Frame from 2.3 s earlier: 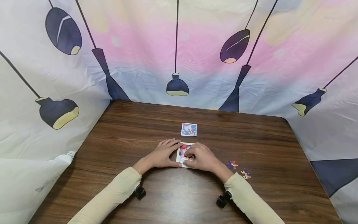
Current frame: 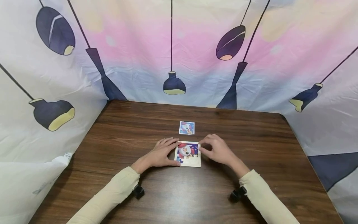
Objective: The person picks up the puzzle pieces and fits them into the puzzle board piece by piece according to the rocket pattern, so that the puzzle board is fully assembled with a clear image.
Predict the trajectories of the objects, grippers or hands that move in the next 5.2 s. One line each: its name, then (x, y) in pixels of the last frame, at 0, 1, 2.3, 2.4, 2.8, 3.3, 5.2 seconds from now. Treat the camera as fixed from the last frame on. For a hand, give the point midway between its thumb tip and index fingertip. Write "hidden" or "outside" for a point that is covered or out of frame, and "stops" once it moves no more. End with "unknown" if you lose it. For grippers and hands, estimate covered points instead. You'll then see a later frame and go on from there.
purple and red puzzle piece: (230, 162) (229, 161) (227, 159) (225, 158) (214, 155) (199, 153) (187, 159)
right hand: (194, 148) (225, 157) (224, 161) (223, 160) (211, 156) (196, 155) (180, 162)

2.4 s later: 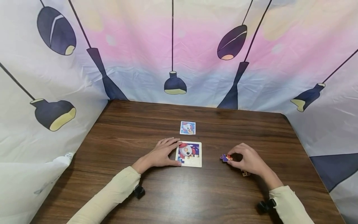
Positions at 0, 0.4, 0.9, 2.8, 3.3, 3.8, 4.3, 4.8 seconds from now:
purple and red puzzle piece: (227, 158) (215, 155) (200, 153) (188, 160) stops
right hand: (224, 160) (212, 156) (197, 155) (181, 162) (184, 160) (186, 159) (204, 155) (226, 156)

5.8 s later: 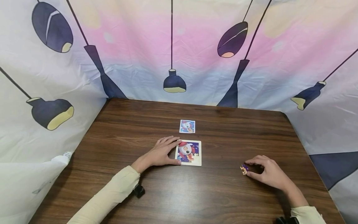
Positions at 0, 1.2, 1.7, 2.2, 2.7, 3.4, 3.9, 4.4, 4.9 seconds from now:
purple and yellow puzzle piece: (244, 169) (242, 163) (230, 158) (219, 155) (206, 156) (195, 158) stops
right hand: (242, 169) (239, 166) (228, 160) (216, 158) (203, 158) (193, 160) (191, 162) (190, 160) (189, 160)

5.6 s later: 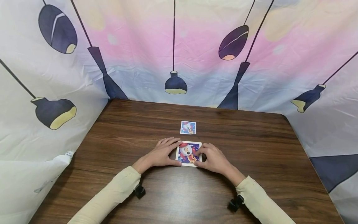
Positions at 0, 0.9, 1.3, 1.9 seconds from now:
right hand: (191, 161) (191, 160) (194, 155) (221, 142)

